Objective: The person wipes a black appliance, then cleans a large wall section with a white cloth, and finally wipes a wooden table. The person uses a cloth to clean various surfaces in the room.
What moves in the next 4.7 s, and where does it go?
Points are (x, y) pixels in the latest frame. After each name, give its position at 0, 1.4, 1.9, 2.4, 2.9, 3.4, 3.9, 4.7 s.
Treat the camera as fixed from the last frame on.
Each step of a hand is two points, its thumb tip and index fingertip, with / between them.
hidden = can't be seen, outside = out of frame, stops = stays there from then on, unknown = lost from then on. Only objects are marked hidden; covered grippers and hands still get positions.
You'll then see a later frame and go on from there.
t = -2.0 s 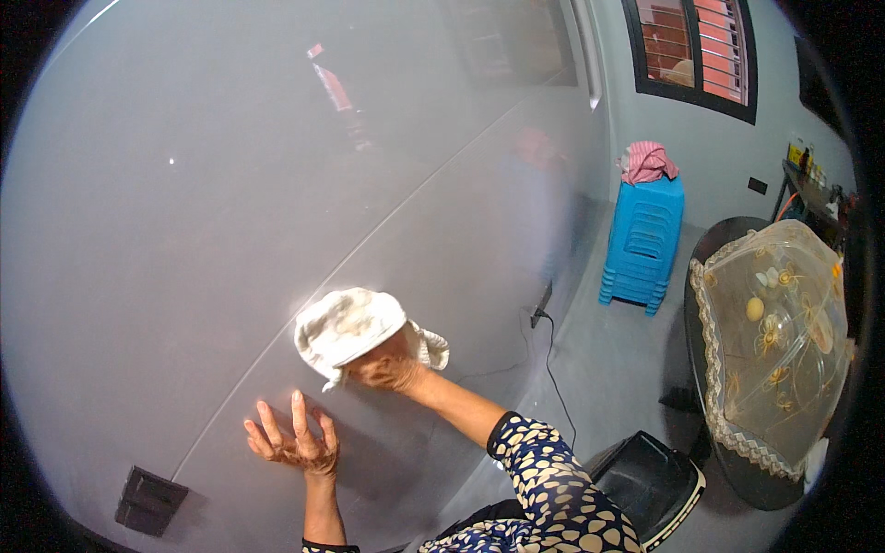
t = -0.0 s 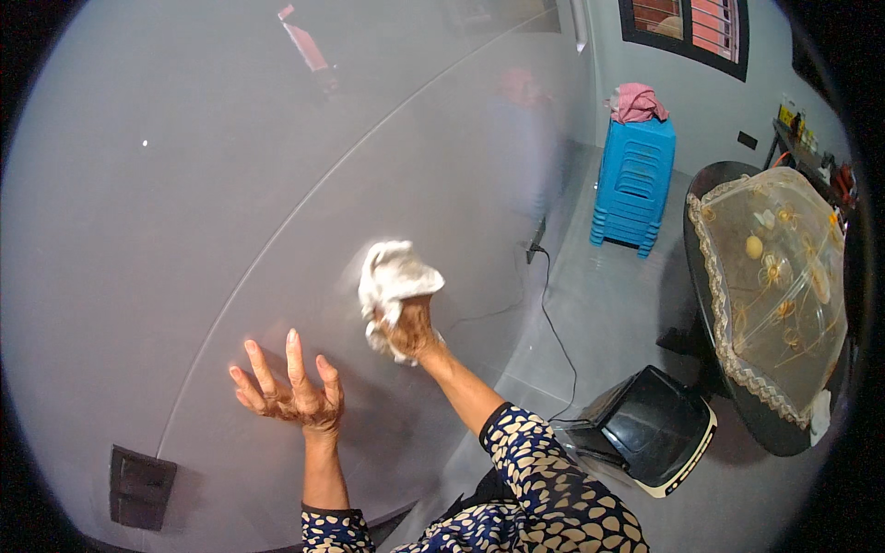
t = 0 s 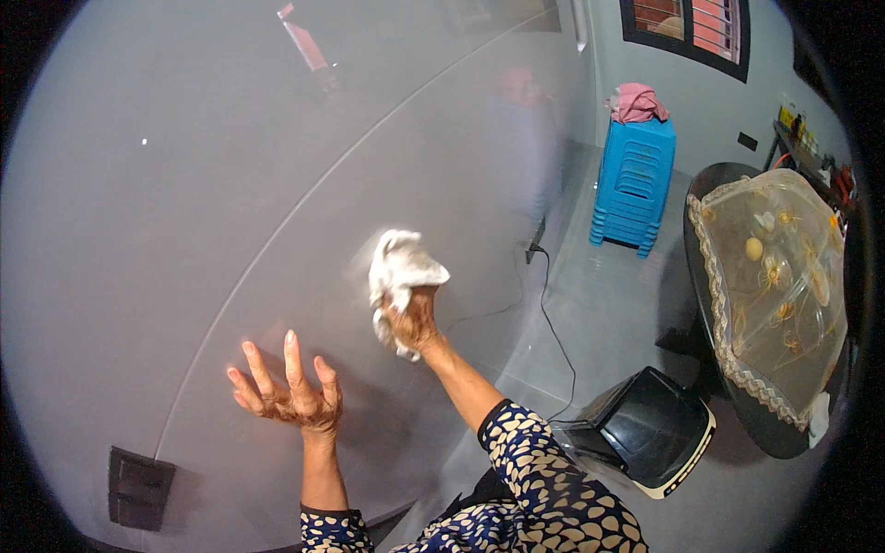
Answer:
white cleaning cloth: (402, 270) (298, 289) (367, 51) outside (471, 47) (442, 108) (512, 60) (437, 154)
left hand: (312, 360)/(290, 337) (325, 359)/(288, 344) (373, 291)/(349, 264) (374, 250)/(356, 229) (367, 247)/(349, 227) (366, 247)/(348, 225) (361, 253)/(343, 234) (366, 239)/(354, 223)
right hand: (374, 297)/(385, 268) (297, 335)/(278, 302) (343, 93)/(340, 78) (488, 6)/outside (457, 63)/(460, 55) (427, 135)/(422, 122) (506, 64)/(511, 58) (419, 184)/(416, 164)

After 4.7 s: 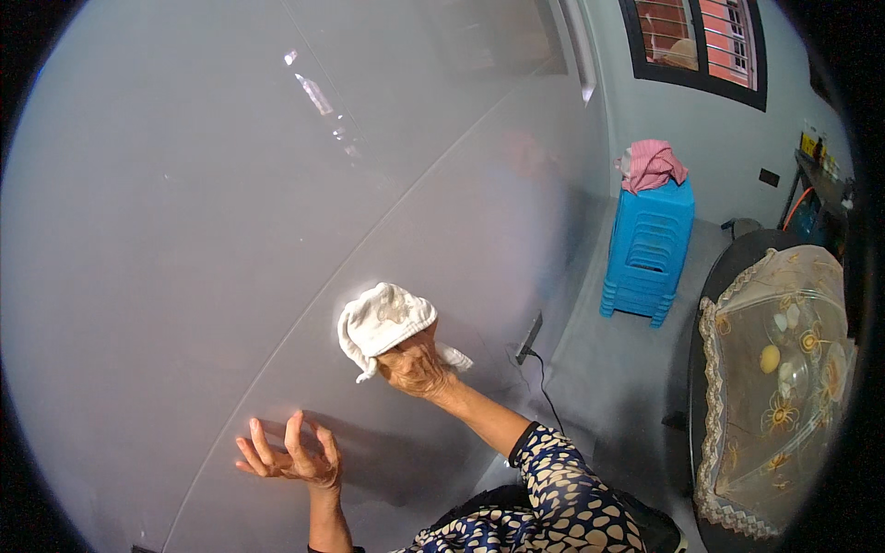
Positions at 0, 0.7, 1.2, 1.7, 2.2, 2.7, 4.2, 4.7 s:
white cleaning cloth: (383, 322) (509, 241) (502, 282) (357, 250) (474, 115) (386, 86) (215, 503) (268, 399)
left hand: (309, 426)/(295, 416) (309, 433)/(300, 423) (308, 428)/(301, 420) (314, 429)/(310, 421) (316, 440)/(309, 432) (321, 427)/(315, 421) (263, 545)/(239, 541) (263, 535)/(247, 533)
right hand: (365, 358)/(359, 339) (503, 250)/(510, 240) (498, 287)/(496, 284) (351, 291)/(341, 272) (471, 117)/(470, 120) (377, 108)/(378, 103) (229, 526)/(211, 519) (269, 418)/(261, 399)

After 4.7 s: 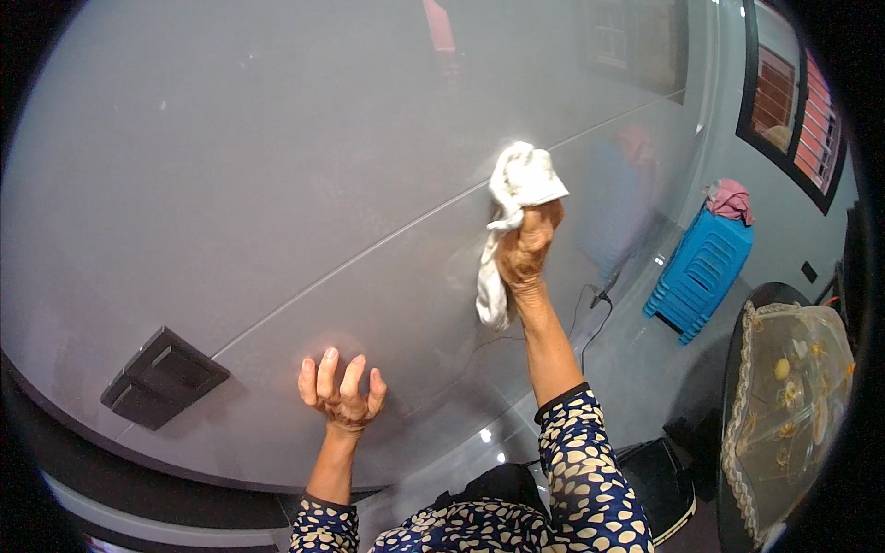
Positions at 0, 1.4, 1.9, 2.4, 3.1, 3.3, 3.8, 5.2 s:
white cleaning cloth: (521, 185) (440, 285) (560, 269) (559, 300) (360, 356) (356, 361) (522, 303) (309, 356)
left hand: (371, 371)/(359, 361) (370, 366)/(356, 350) (359, 369)/(339, 354) (352, 372)/(332, 359) (339, 428)/(320, 411) (312, 438)/(290, 423) (308, 423)/(289, 414) (364, 446)/(340, 444)
right hand: (502, 207)/(512, 184) (414, 313)/(423, 290) (552, 275)/(569, 261) (560, 296)/(565, 293) (344, 391)/(341, 368) (345, 387)/(337, 368) (509, 316)/(532, 298) (329, 393)/(316, 387)

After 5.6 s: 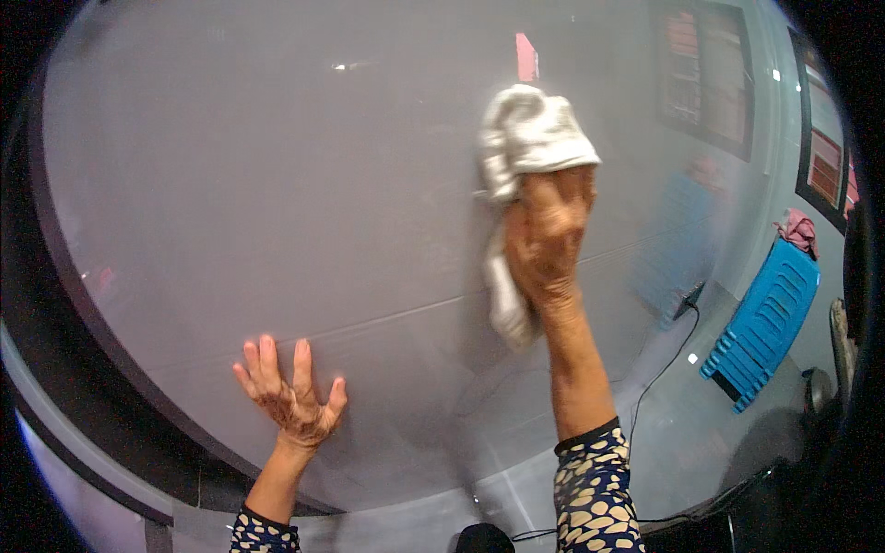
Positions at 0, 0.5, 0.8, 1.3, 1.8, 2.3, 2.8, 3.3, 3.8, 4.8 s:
white cleaning cloth: (531, 141) (563, 177) (463, 251) (470, 103) (472, 245) (583, 224) (600, 259) (464, 308) (609, 248) (430, 281)
left hand: (338, 378)/(299, 344) (332, 356)/(307, 321) (346, 318)/(327, 275) (361, 355)/(327, 308) (341, 352)/(311, 314) (305, 354)/(273, 320) (319, 347)/(287, 312) (318, 350)/(288, 316) (288, 360)/(253, 326) (322, 351)/(292, 319)
right hand: (516, 195)/(517, 149) (556, 223)/(560, 174) (442, 283)/(441, 261) (448, 164)/(438, 127) (462, 278)/(454, 261) (569, 253)/(576, 224) (584, 283)/(600, 262) (458, 341)/(451, 322) (595, 273)/(606, 248) (434, 329)/(423, 312)

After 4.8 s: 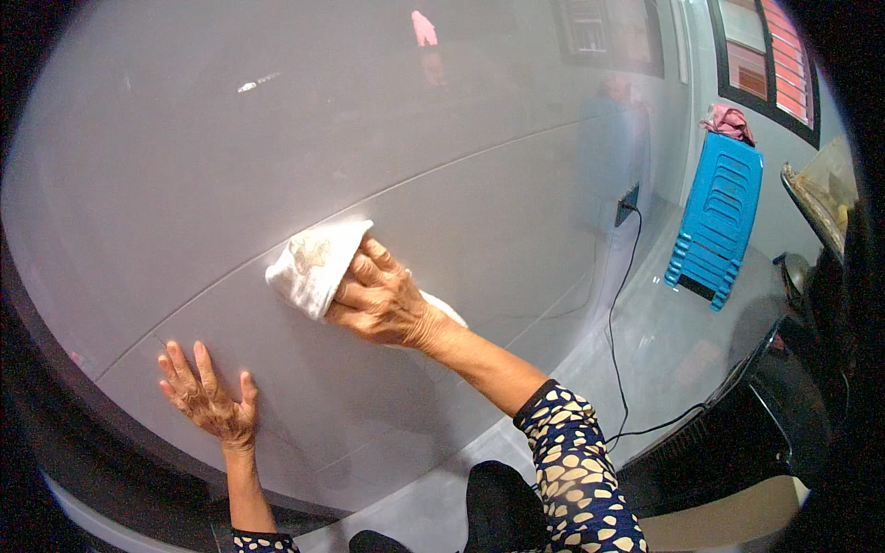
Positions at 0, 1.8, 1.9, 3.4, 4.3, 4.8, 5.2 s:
white cleaning cloth: (315, 267) (415, 240) (406, 249) (451, 203) (412, 247) (527, 184) (510, 253)
left hand: (238, 369)/(198, 344) (253, 365)/(216, 343) (252, 365)/(215, 342) (235, 378)/(194, 354) (228, 380)/(188, 357) (215, 389)/(173, 367) (223, 384)/(183, 360)
right hand: (334, 316)/(317, 301) (414, 265)/(412, 242) (387, 287)/(385, 261) (410, 233)/(429, 175) (394, 273)/(388, 238) (511, 171)/(533, 144) (509, 243)/(532, 226)

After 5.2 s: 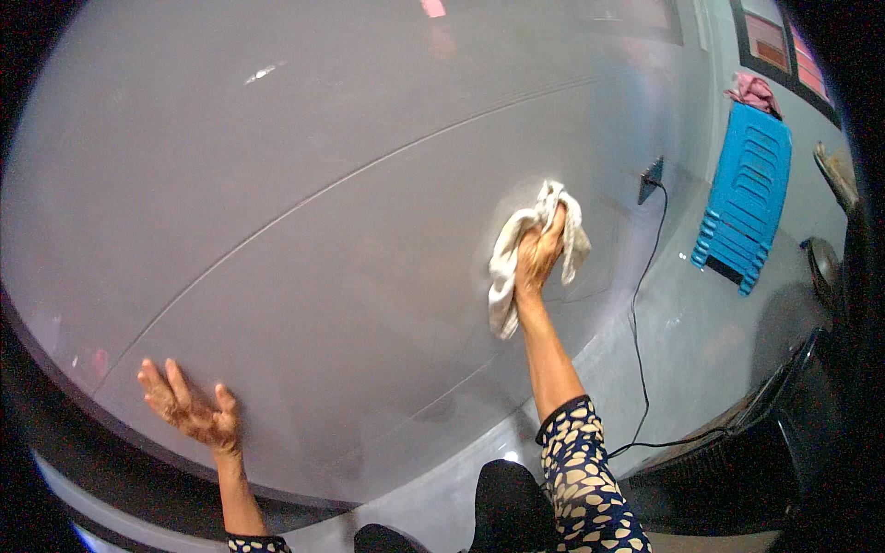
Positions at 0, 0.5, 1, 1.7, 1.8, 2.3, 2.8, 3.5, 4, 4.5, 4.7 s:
white cleaning cloth: (532, 232) (426, 198) (402, 252) (358, 250) (349, 188) (364, 334) (327, 312) (287, 350) (307, 378) (239, 306) (255, 374)
left hand: (214, 385)/(170, 362) (231, 378)/(188, 356) (234, 375)/(187, 354) (237, 382)/(190, 361) (219, 400)/(168, 389) (181, 418)/(148, 425) (195, 420)/(161, 424) (171, 423)/(136, 426) (184, 413)/(146, 417) (177, 438)/(143, 418) (169, 437)/(140, 410)
right hand: (531, 221)/(556, 202) (390, 219)/(394, 176) (369, 302)/(357, 261) (336, 282)/(322, 253) (321, 236)/(309, 207) (352, 367)/(327, 344) (319, 336)/(312, 304) (267, 374)/(238, 343) (297, 398)/(278, 373) (215, 343)/(204, 312) (237, 384)/(229, 358)

